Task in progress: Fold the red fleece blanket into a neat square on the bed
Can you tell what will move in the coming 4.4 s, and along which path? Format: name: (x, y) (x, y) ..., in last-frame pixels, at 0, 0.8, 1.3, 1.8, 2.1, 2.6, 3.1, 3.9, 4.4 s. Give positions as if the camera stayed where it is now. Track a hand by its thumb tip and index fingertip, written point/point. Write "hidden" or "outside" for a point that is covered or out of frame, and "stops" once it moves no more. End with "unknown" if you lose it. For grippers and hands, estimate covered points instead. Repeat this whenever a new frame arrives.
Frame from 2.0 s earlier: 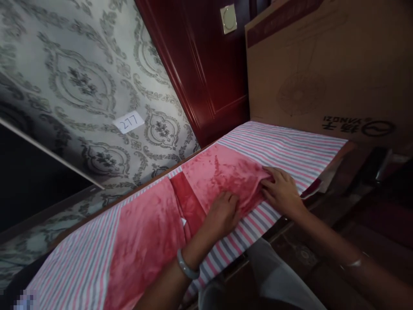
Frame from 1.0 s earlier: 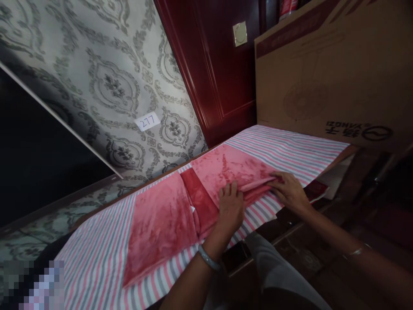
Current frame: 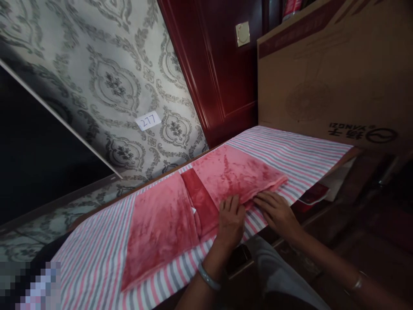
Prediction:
red fleece blanket: (200, 205) (199, 201) (210, 201) (203, 207) (202, 209) (201, 197) stops
left hand: (241, 209)/(243, 209) (228, 173)/(228, 170) (222, 162)/(219, 157) (205, 169)/(202, 164) (226, 188)/(225, 174) (235, 230)/(232, 201) (219, 211)/(227, 203) (225, 220)/(231, 208) (229, 218)/(234, 214)
right hand: (262, 207)/(250, 200) (260, 205)/(253, 203) (261, 206)/(253, 204) (260, 206)/(253, 202) (261, 206)/(254, 202) (261, 204)/(254, 200) (249, 207)/(242, 203) (243, 208)/(237, 207) (246, 208)/(240, 208)

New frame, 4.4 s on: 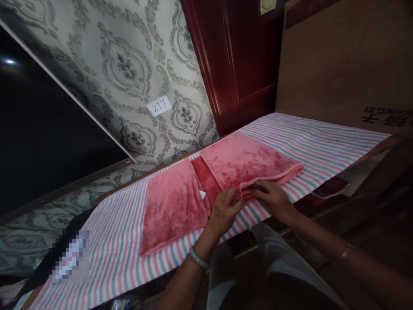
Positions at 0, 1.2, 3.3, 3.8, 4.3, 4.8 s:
red fleece blanket: (208, 183) (208, 183) (177, 205) (177, 205) (177, 205) (199, 187)

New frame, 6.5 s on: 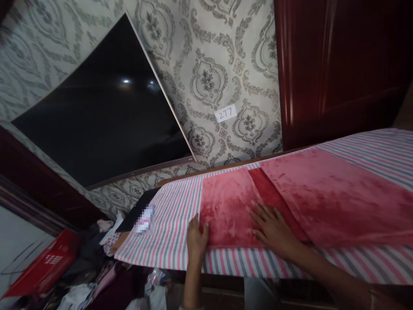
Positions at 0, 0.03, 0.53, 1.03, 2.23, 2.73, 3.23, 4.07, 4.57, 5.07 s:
red fleece blanket: (287, 202) (286, 203) (284, 205) (290, 195) (353, 173) (362, 172) (360, 175) (392, 161) (307, 208) (260, 187)
left hand: (207, 222)/(200, 214) (205, 222)/(198, 215) (203, 209)/(199, 202) (206, 175)/(204, 172) (308, 146)/(306, 147) (312, 147)/(311, 148) (317, 149)/(309, 151) (278, 119)/(270, 115) (196, 154)/(193, 154) (203, 204)/(204, 200)
right hand: (252, 229)/(247, 212) (251, 229)/(245, 213) (223, 235)/(208, 212) (228, 216)/(216, 194) (397, 201)/(391, 188) outside (409, 202)/(409, 195) outside (352, 147)/(331, 132) (319, 193)/(304, 192)

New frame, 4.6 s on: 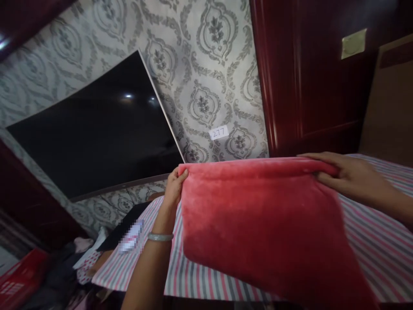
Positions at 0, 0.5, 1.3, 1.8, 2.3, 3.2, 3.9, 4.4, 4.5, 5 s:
red fleece blanket: (268, 220) (245, 202) (251, 216) (250, 217) (250, 220) (251, 225) (249, 224) stops
left hand: (190, 170)/(187, 170) (194, 219)/(195, 216) (202, 228)/(203, 221) (232, 224)/(221, 207) (228, 217)/(220, 208) (224, 193)/(218, 192) (208, 195)/(204, 195) (207, 196)/(208, 200) (208, 197)/(207, 200) (205, 195)/(204, 196)
right hand: (314, 172)/(300, 158) (298, 210)/(287, 210) (292, 221)/(282, 207) (260, 218)/(259, 203) (259, 212)/(258, 201) (248, 192)/(250, 189) stops

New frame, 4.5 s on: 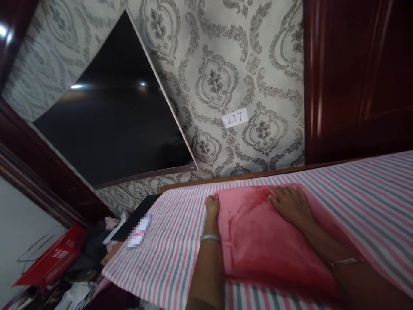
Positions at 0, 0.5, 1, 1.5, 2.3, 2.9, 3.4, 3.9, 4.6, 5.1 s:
red fleece blanket: (271, 234) (269, 235) (269, 233) (275, 231) (273, 230) (276, 232) (274, 209) (279, 223) (280, 218) (279, 221)
left hand: (219, 195)/(218, 199) (215, 194)/(214, 194) (256, 225)/(247, 206) (258, 224)/(249, 205) (235, 230)/(230, 214) (215, 224)/(215, 217) (211, 204)/(202, 190) (225, 219)/(215, 205) (274, 243)/(256, 215) (264, 236)/(250, 215)
right hand: (271, 195)/(271, 188) (271, 194)/(270, 188) (272, 193)/(272, 186) (290, 237)/(282, 216) (303, 236)/(292, 216) (342, 232)/(332, 221) (336, 204)/(323, 182) unknown

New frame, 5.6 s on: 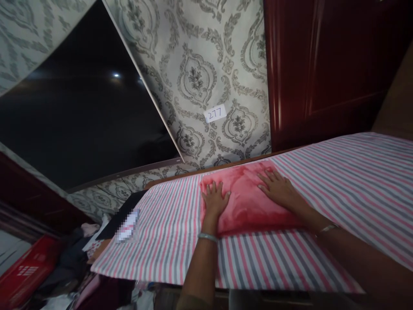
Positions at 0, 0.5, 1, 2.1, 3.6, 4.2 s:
right hand: (259, 182)/(257, 173) (259, 185)/(258, 177) (243, 176)/(240, 169) (250, 205)/(244, 193) (300, 202)/(300, 189) (301, 203)/(301, 191)

